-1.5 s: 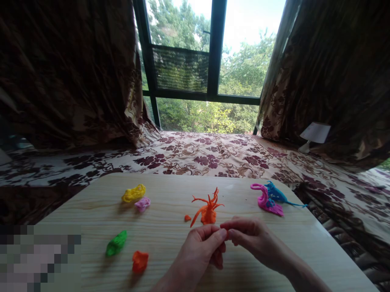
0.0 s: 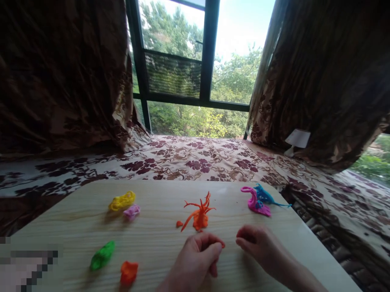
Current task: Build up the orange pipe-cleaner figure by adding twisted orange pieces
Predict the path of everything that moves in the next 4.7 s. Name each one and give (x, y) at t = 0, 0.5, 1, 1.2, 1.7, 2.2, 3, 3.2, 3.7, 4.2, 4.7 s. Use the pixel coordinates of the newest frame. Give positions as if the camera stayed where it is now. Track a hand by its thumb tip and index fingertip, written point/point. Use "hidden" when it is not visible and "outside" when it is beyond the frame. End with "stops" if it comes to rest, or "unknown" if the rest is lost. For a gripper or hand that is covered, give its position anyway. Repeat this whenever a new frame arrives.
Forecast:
small orange piece: (237, 242) (238, 242) hidden hidden hidden (245, 248) (246, 244) (246, 243) (245, 246) (243, 249) hidden
left hand: (223, 244)/(226, 249) (222, 243)/(227, 250) (223, 245)/(227, 252) (223, 246)/(227, 254) (225, 244)/(224, 259) stops
right hand: (238, 239)/(238, 243) (242, 240)/(238, 242) (255, 253)/(239, 240) (262, 256)/(243, 236) (264, 267)/(244, 243) (265, 275)/(245, 250) (247, 241)/(248, 249) (250, 242)/(248, 248) (252, 253)/(242, 247) (257, 271)/(238, 248) (266, 284)/(248, 262)

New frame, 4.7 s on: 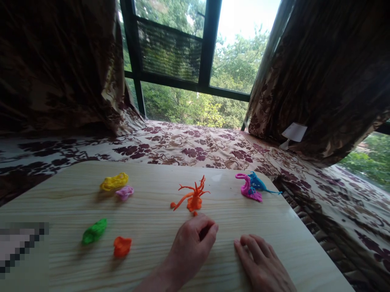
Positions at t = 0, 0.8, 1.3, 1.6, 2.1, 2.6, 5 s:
right hand: (252, 259)/(237, 241) (249, 274)/(235, 250) (251, 275)/(241, 250) (254, 272)/(242, 249) (259, 267)/(245, 246) (265, 274)/(252, 251) (215, 210)/(212, 210)

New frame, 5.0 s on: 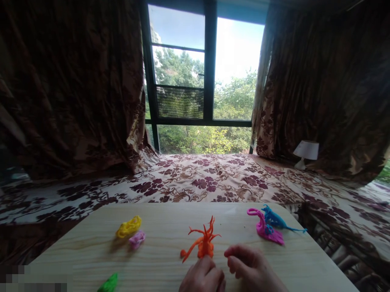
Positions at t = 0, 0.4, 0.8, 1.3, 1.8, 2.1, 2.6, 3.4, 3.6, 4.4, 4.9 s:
right hand: (228, 260)/(225, 259) (227, 262)/(225, 265) (229, 266)/(224, 267) (228, 269)/(225, 270) (228, 268)/(226, 272) (231, 263)/(229, 272) (232, 259)/(230, 270) (235, 254)/(231, 266) (231, 262)/(232, 273) (234, 254)/(233, 269) (230, 265)/(229, 272)

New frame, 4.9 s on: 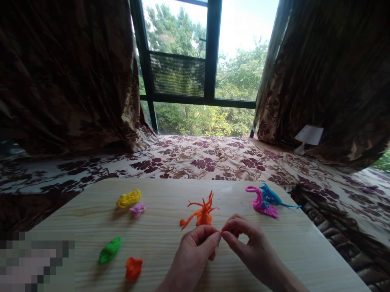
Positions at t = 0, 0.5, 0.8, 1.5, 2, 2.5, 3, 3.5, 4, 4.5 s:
small orange piece: (221, 234) (212, 214) (207, 216) (206, 218) (207, 220) (209, 221) (211, 223) (212, 223) hidden hidden
left hand: (222, 231)/(223, 238) (214, 228)/(218, 221) (213, 230)/(218, 222) (210, 232)/(220, 232) (210, 233)/(217, 232) (208, 221)/(212, 242) (205, 218)/(214, 230) (204, 217)/(215, 228) (199, 218)/(217, 228) (195, 217)/(213, 227)
right hand: (226, 234)/(225, 239) (218, 215)/(213, 216) (214, 219)/(208, 217) (213, 224)/(206, 224) (216, 225)/(206, 226) (219, 224)/(207, 227) (221, 223)/(208, 223) (226, 225)/(213, 222) (225, 224)/(216, 220) (216, 222)/(203, 219)

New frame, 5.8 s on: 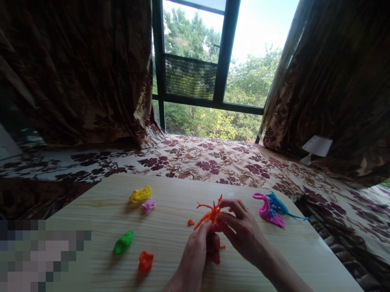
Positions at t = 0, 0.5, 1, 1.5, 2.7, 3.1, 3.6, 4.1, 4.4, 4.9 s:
orange branching figure: (213, 214) (213, 216) (213, 217) (214, 219) (211, 216) (205, 216) stops
left hand: (211, 218)/(222, 230) (219, 227)/(225, 233) (224, 235)/(229, 236) (223, 243)/(227, 253) (211, 222)/(210, 223) (205, 219)/(204, 222) (205, 223)/(204, 228) (205, 226)/(204, 234) (206, 228)/(205, 233) (207, 232)/(207, 242)
right hand: (222, 224)/(216, 223) (224, 223)/(216, 219) (227, 223)/(218, 214) (239, 224)/(231, 221) (229, 231)/(218, 225) (234, 227)/(225, 223) (229, 216)/(228, 204) (222, 210)/(221, 216) (222, 209)/(222, 216) (239, 208)/(236, 214)

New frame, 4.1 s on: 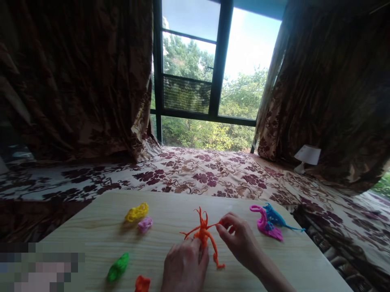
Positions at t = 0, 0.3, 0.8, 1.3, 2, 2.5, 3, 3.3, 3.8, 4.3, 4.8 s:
short thin orange strip: (219, 266) (219, 266) (219, 266) (224, 264) (227, 261) (229, 259) (228, 260) (228, 260) (229, 259) (221, 264) hidden
left hand: (204, 244)/(204, 252) (206, 245)/(204, 252) (206, 249)/(206, 261) (213, 258)/(215, 265) (225, 261)/(227, 270) (228, 257)/(230, 267) (227, 255)/(229, 271) (227, 255)/(227, 270) (226, 254)/(227, 268) (221, 253)/(221, 269) (221, 249)/(220, 233)
right hand: (220, 225)/(220, 232) (220, 225)/(221, 232) (237, 222)/(234, 229) (230, 265)/(228, 265) (236, 258)/(229, 255) (234, 258)/(232, 266) (232, 261)/(230, 265) (233, 259)/(231, 266) (232, 261)/(229, 261) (236, 240)/(231, 238) (224, 216)/(218, 219)

